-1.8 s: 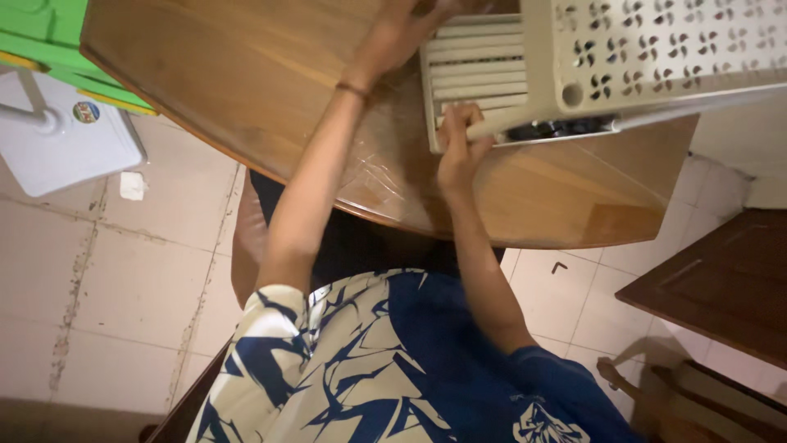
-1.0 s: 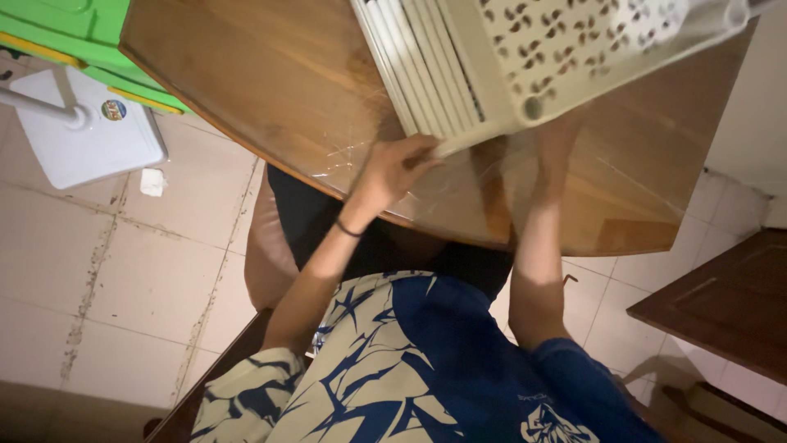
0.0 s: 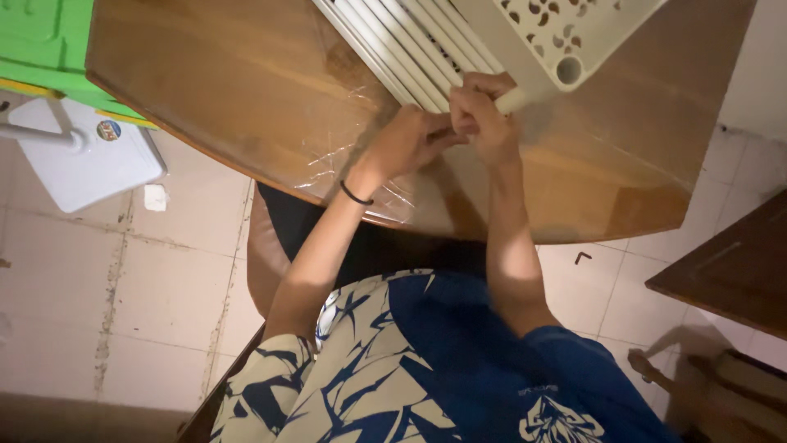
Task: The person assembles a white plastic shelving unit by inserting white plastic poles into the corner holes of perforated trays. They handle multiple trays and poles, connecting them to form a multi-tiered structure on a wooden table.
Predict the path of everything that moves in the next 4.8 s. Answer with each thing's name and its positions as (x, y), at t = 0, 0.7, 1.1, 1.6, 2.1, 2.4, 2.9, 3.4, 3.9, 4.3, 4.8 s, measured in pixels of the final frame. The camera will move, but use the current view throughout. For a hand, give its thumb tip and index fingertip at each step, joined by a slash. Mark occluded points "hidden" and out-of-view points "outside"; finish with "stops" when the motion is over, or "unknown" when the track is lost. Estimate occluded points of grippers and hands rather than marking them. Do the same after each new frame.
white two-tier plastic shelf unit: (510, 37) (530, 38) outside outside outside (567, 17) (567, 30) (580, 12) outside outside outside
right hand: (461, 88)/(478, 118) (478, 88)/(490, 120) (472, 80)/(474, 106) (575, 53)/(591, 60) (484, 96)/(496, 71) (460, 70)/(474, 102) (448, 93)/(472, 120) (458, 89)/(480, 115) (551, 100)/(512, 80) (585, 59)/(500, 75) (552, 91)/(502, 92)

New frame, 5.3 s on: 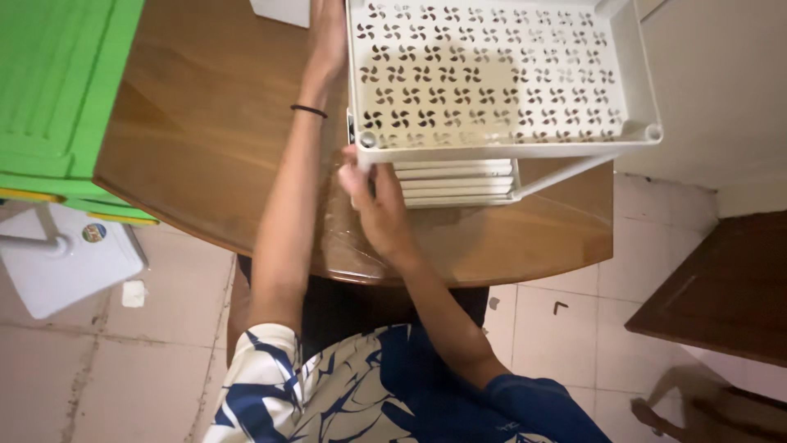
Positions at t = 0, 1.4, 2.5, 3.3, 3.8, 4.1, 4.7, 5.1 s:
white two-tier plastic shelf unit: (473, 105) (477, 93) (537, 124) (550, 109) (560, 146) stops
white perforated tray: (283, 10) (283, 10) (283, 10) (283, 10) (283, 10) (283, 10) (311, 53) (266, 80)
right hand: (359, 178)/(361, 168) (573, 150)/(574, 150) (571, 185)/(611, 176) (538, 200)/(586, 182) (397, 221)/(405, 209) (356, 104)/(367, 72) (346, 71)/(354, 58) (324, 110)/(332, 97)

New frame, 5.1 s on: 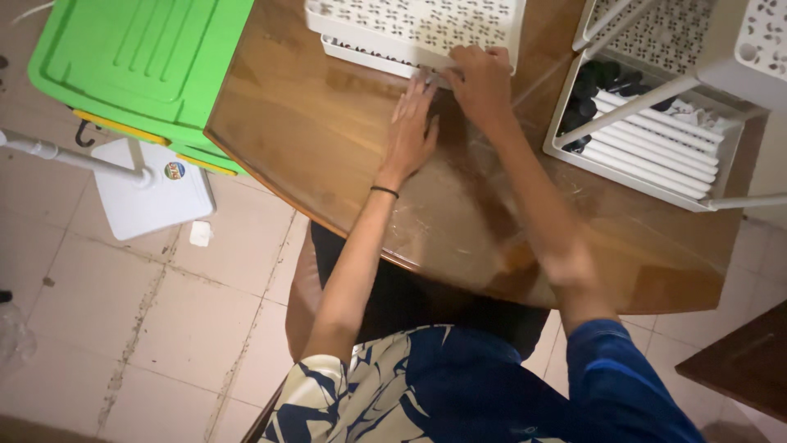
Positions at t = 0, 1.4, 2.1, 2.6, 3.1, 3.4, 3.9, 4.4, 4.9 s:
white perforated tray: (416, 27) (432, 216) (442, 189) (442, 189) (442, 189) (442, 189) (442, 189) (432, 198) (415, 195)
white plastic pole: hidden hidden (660, 196) (660, 196) (646, 180) (694, 186) (662, 227) (652, 249) (578, 274)
left hand: (433, 119)/(432, 78) (343, 212)/(336, 188) (509, 203)/(520, 195) (645, 178)/(657, 171) (619, 173)/(629, 165) (648, 184)/(660, 171) (580, 240)/(603, 220) (514, 276)/(525, 235) (507, 273)/(521, 253)
right hand: (442, 73)/(454, 59) (431, 297)/(428, 277) (655, 260)/(659, 257) (708, 197)/(716, 198) (715, 200)/(718, 203) (732, 214)/(740, 223) (684, 246)/(688, 220) (618, 257)/(631, 239) (555, 275)/(567, 265)

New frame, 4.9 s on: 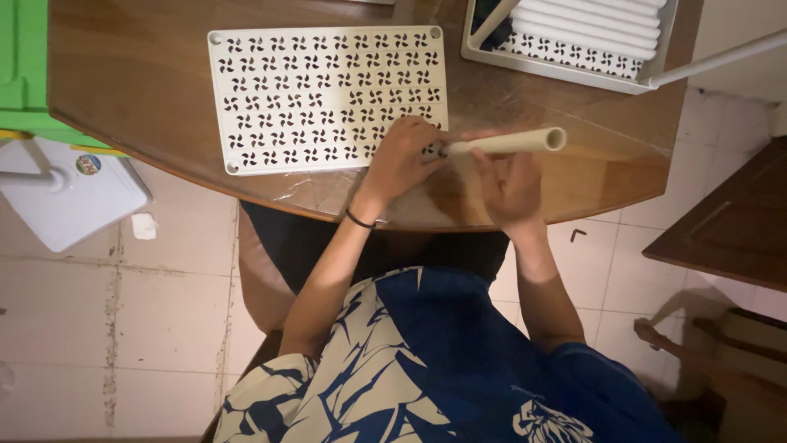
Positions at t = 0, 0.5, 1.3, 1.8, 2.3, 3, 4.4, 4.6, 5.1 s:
white perforated tray: (328, 100) (330, 96) (335, 98) (333, 101) (337, 94) (339, 90) (344, 96) (344, 97) (322, 75)
white plastic pole: (502, 144) (496, 134) (498, 125) (501, 132) (512, 104) (518, 97) (519, 94) (534, 94) (533, 102)
left hand: (440, 165)/(449, 139) (442, 162)/(444, 142) (442, 164)/(448, 145) (465, 169)/(473, 135) (499, 151)/(490, 148) (508, 158)/(500, 142) (423, 113)/(416, 73) (423, 116)/(416, 77) (447, 185)/(438, 180)
right hand: (476, 148)/(485, 135) (469, 146)/(479, 127) (461, 148)/(466, 130) (483, 158)/(498, 104) (473, 126)/(497, 143) (490, 117)/(509, 141) (478, 108)/(488, 125) (470, 122)/(484, 115) (594, 63)/(596, 56)

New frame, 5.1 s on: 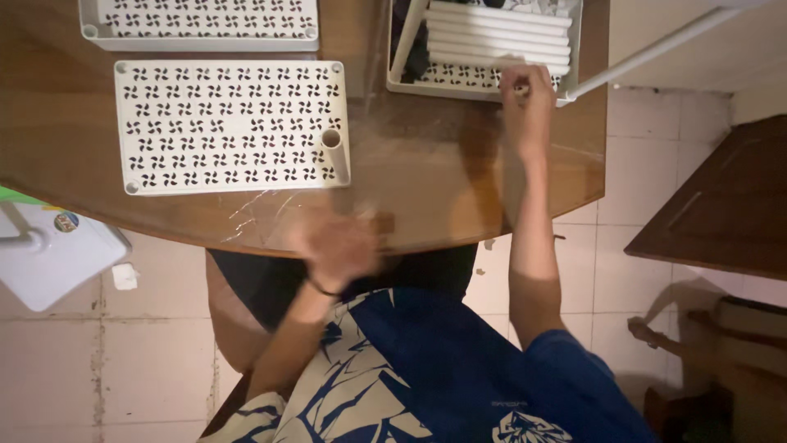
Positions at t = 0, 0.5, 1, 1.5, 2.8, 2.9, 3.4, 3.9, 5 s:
white perforated tray: (232, 127) (232, 127) (264, 118) (247, 117) (238, 122) (235, 122) (229, 128) (246, 117) (248, 163)
white plastic pole: (492, 62) (508, 71) (521, 92) (351, 101) (372, 54) (384, 71) (308, 203) (321, 151) (355, 91)
left hand: (371, 216)/(361, 212) (425, 209)/(428, 201) (251, 156)/(235, 139) (223, 175)/(177, 137) (299, 227)/(262, 198) (294, 234)/(277, 187) (251, 176)/(216, 136) (276, 162)/(243, 136) (314, 160)/(280, 128)
right hand: (509, 85)/(508, 78) (486, 78)/(490, 60) (511, 101)/(510, 92) (357, 104)/(359, 85) (382, 23)/(377, 31) (412, 42)/(403, 62) (312, 173)/(311, 193) (355, 156)/(384, 125) (358, 80)/(374, 100)

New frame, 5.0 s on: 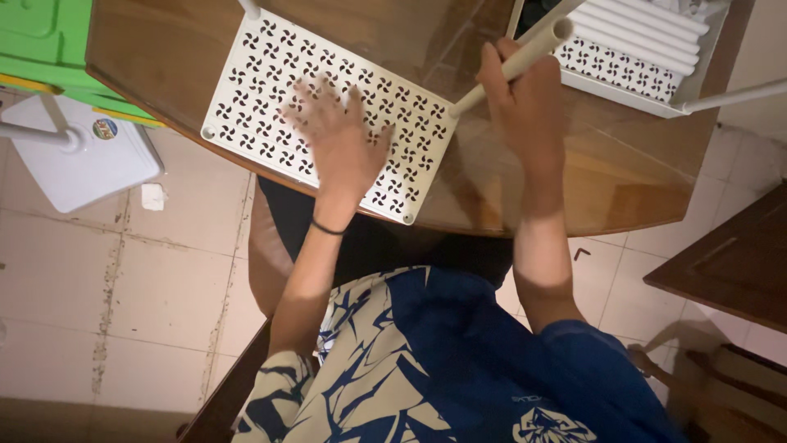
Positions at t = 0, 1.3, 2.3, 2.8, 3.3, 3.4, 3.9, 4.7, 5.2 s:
white perforated tray: (330, 117) (325, 121) (327, 124) (331, 118) (327, 119) (327, 116) (333, 118) (328, 139) (283, 135)
white plastic pole: (512, 68) (496, 74) (496, 75) (509, 78) (507, 62) (508, 57) (508, 76) (483, 65) (483, 65)
left hand: (394, 128)/(365, 85) (454, 119)/(454, 103) (459, 122)/(452, 108) (460, 125)/(457, 109) (464, 119)/(462, 97) (461, 120)/(457, 97) (467, 121)/(453, 106) (452, 114)/(447, 95) (388, 10)/outside
right hand: (485, 52)/(490, 78) (458, 73)/(486, 76) (478, 73)/(516, 86) (496, 32)/(507, 81) (508, 84)/(517, 81) (520, 73)/(523, 68) (490, 40)/(515, 81) (481, 116)/(515, 65) (526, 144)/(541, 117)

